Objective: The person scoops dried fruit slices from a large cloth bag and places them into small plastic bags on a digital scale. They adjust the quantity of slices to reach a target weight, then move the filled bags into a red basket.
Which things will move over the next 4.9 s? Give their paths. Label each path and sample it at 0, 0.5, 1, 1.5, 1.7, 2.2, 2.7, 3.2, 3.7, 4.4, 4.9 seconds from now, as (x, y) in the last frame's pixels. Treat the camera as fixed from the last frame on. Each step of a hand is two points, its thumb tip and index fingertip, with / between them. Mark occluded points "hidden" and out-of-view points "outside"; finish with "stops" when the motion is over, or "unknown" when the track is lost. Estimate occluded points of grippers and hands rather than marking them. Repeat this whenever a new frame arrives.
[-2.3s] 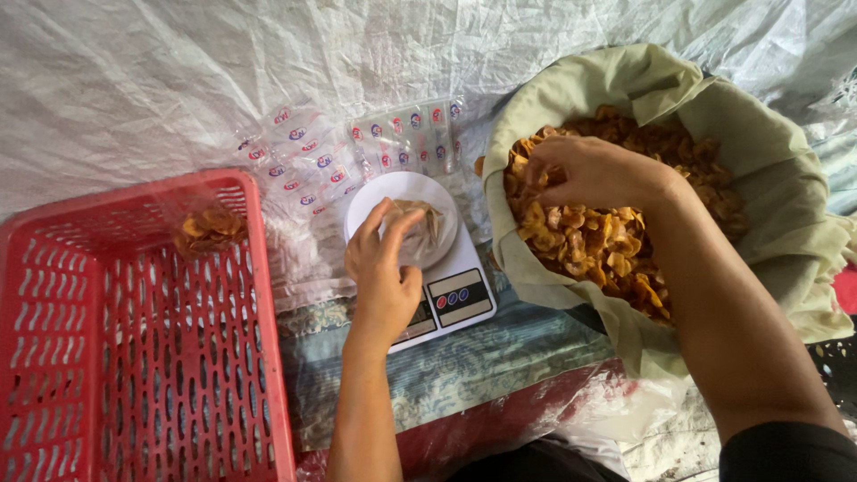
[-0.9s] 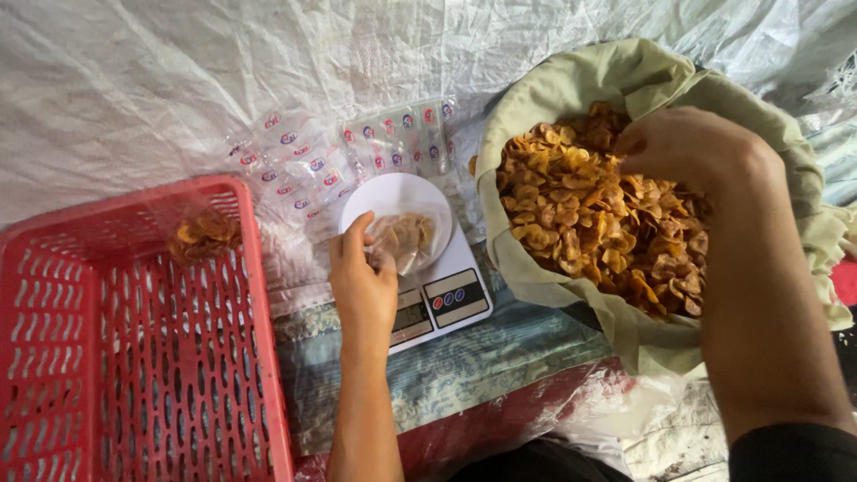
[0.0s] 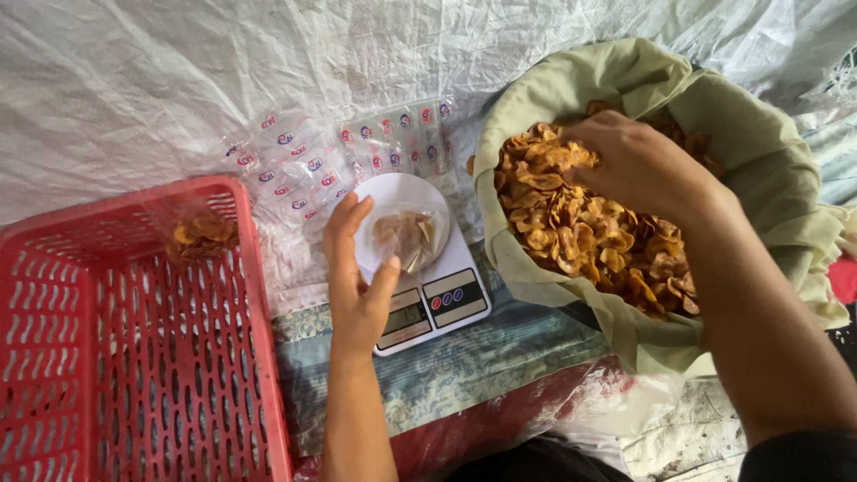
small clear plastic bag of fruit slices: (406, 236) (406, 236) (406, 236) (406, 236) (406, 236) (406, 236) (406, 236) (406, 236) (406, 236) (378, 246) (382, 253)
left hand: (392, 264)/(368, 206) (387, 247)/(371, 211) (379, 242)/(370, 216) (376, 240)/(366, 219) (376, 240)/(368, 219) (379, 241)/(374, 220) (375, 240)/(371, 220) (388, 241)/(383, 219) (383, 238)/(378, 219) (387, 256)/(377, 238) (383, 237)/(380, 238)
right hand: (561, 178)/(558, 131) (535, 198)/(531, 158) (567, 140)/(570, 127) (544, 191)/(531, 170) (552, 159)/(551, 147) (552, 151)/(554, 138) (544, 208)/(538, 185) (558, 150)/(555, 129) (524, 192)/(517, 169) (397, 303)/(382, 283) (404, 254)/(401, 234)

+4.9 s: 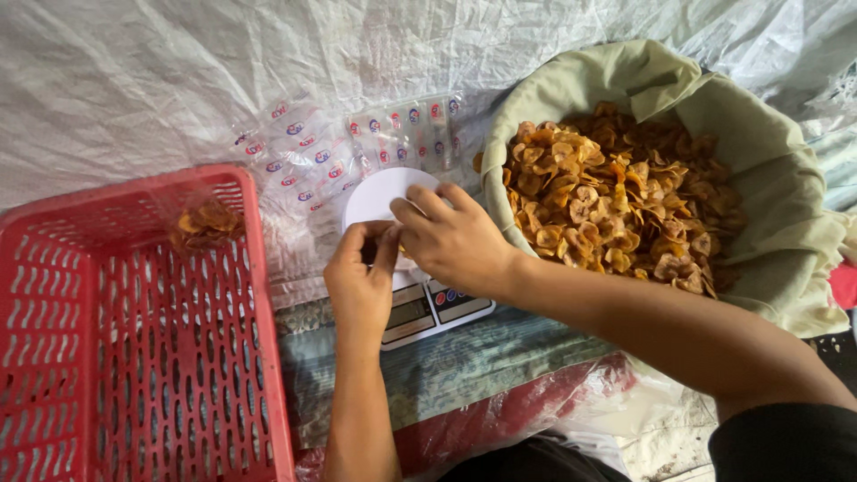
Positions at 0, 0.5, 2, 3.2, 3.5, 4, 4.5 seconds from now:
small clear plastic bag of fruit slices: (395, 245) (384, 230) (377, 227) (375, 225) (374, 214) (380, 204) (393, 208)
left hand: (394, 230)/(391, 230) (342, 224)/(342, 222) (399, 241)/(375, 205) (386, 234)/(356, 194) (361, 231)/(337, 201) (370, 228)/(360, 216) (365, 247)/(360, 211)
right hand: (416, 248)/(412, 227) (421, 217)/(419, 209) (407, 195)/(389, 146) (412, 202)/(409, 193) (391, 189)/(393, 182) (412, 202)/(412, 188) (443, 236)/(423, 223)

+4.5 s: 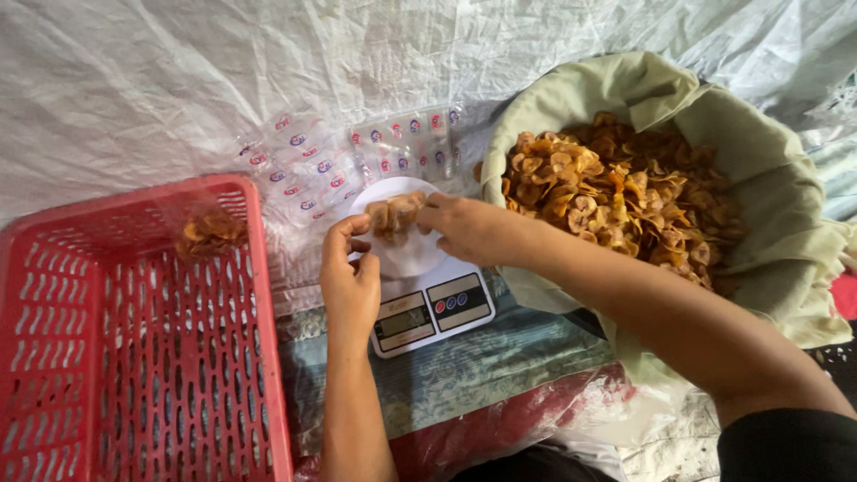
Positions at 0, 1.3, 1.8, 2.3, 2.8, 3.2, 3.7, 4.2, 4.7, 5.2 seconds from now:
yellow-orange dried fruit slices: hidden hidden hidden (580, 156) (489, 200) (444, 232) (459, 224) (467, 217) (538, 162) (575, 193)
left hand: (368, 257)/(363, 221) (371, 243)/(366, 225) (370, 242)/(365, 224) (368, 243)/(365, 226) (404, 250)/(402, 232) (432, 253)/(429, 245) (455, 246)/(453, 248) (462, 237)/(466, 244) (530, 181)/(528, 190) (561, 230)/(556, 222)
right hand: (444, 246)/(425, 233) (586, 128)/(578, 128) (582, 152)/(572, 137) (588, 156)/(587, 154) (506, 186)/(502, 190) (451, 221)/(450, 222) (471, 236)/(468, 223) (480, 228)/(473, 213) (549, 174)/(542, 160) (594, 191)/(591, 181)

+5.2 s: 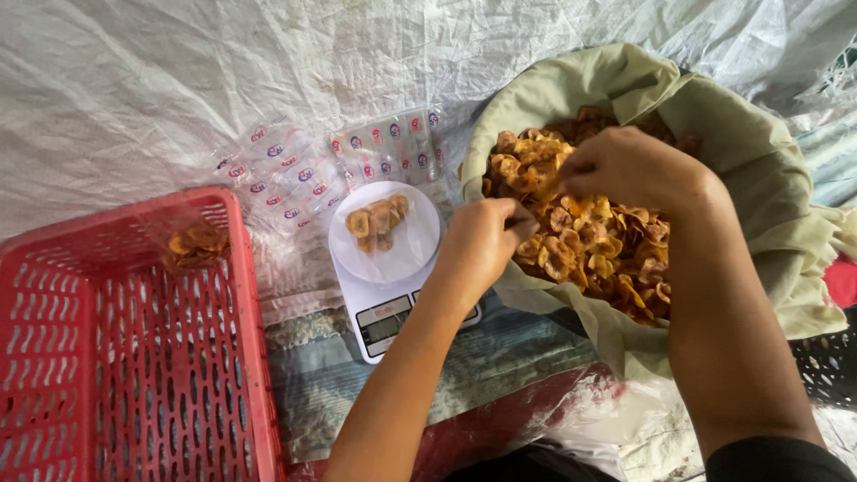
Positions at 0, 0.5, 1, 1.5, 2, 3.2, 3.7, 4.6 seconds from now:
yellow-orange dried fruit slices: (546, 189) (493, 149) (409, 262) hidden hidden hidden hidden hidden
left hand: (532, 227)/(527, 220) (483, 179)/(479, 158) (390, 300)/(356, 229) (393, 268)/(367, 237) (387, 275)/(359, 240) (379, 265)/(362, 239) (381, 264)/(364, 241) (380, 257)/(356, 235)
right hand: (564, 187)/(562, 176) (512, 139)/(504, 126) (426, 261)/(425, 246) (411, 275)/(372, 238) (414, 261)/(392, 238) (445, 233)/(440, 231) (383, 260)/(377, 246) (531, 190)/(543, 185)

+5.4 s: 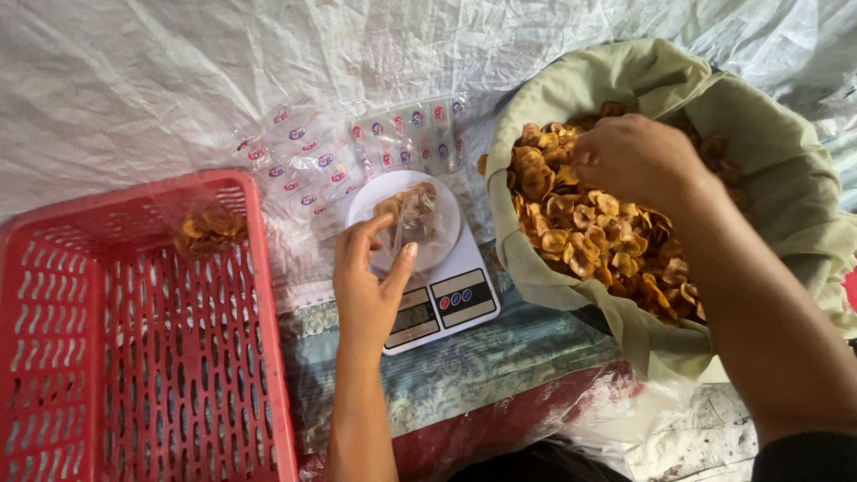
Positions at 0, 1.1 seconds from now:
right hand: (571, 169)/(576, 159) (409, 259)/(387, 228)

